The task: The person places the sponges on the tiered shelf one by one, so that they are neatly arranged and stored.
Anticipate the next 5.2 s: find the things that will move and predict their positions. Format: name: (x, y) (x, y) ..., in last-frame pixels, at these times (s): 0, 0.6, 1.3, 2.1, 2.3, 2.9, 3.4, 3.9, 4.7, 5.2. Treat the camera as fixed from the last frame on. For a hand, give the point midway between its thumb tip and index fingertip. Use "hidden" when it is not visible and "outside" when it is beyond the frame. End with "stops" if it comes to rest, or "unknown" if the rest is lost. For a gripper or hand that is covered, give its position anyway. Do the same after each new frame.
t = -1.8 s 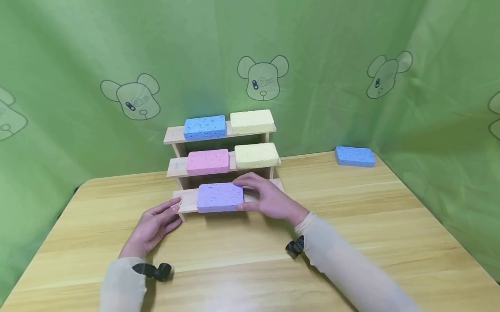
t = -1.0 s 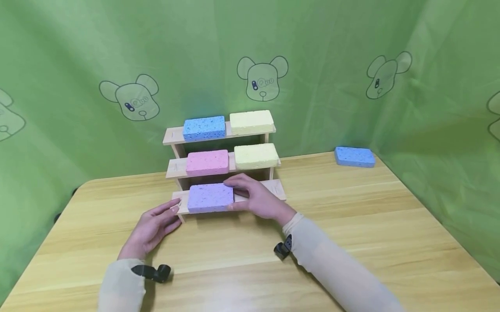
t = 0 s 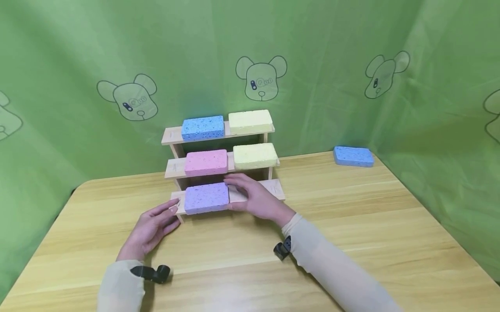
right hand: (237, 192) (254, 192) (273, 191) (287, 184) (291, 184) (304, 183) (320, 180) (332, 178) (351, 173) (365, 169)

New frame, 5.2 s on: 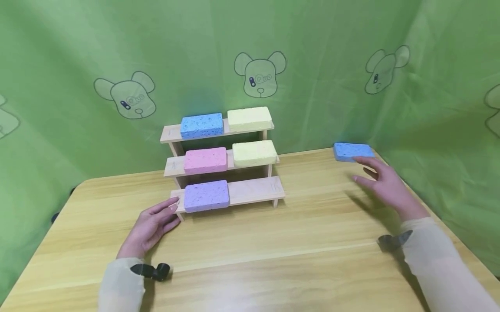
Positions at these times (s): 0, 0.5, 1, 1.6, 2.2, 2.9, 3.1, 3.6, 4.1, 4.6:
blue sponge: (354, 153) (354, 153) (354, 153) (354, 153) (354, 152) (353, 152) (352, 153) (352, 157) (352, 161) (351, 162)
right hand: (365, 166) (374, 164) (376, 158) (373, 151) (372, 152) (372, 155) (373, 156) (372, 159) (372, 162) (372, 163)

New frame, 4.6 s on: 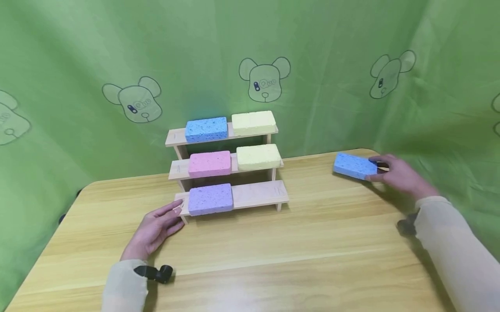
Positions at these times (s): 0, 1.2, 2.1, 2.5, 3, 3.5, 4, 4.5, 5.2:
blue sponge: (355, 166) (354, 172) (345, 177) (338, 181) (333, 184) (326, 185) (321, 186) (314, 187) (305, 188)
right hand: (376, 168) (376, 174) (366, 179) (363, 182) (356, 184) (350, 185) (345, 187) (338, 187) (328, 187)

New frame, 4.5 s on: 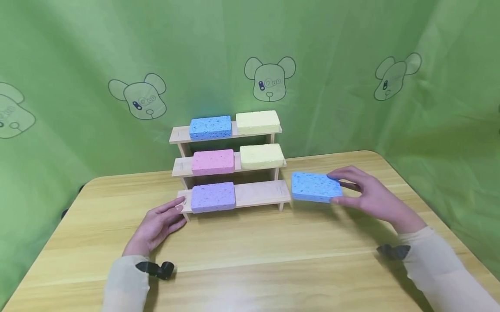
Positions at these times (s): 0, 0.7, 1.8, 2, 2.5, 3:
blue sponge: (316, 187) (307, 188) (280, 190) (277, 190) (274, 190) (267, 192)
right hand: (341, 188) (331, 188) (304, 189) (302, 188) (297, 188) (291, 190)

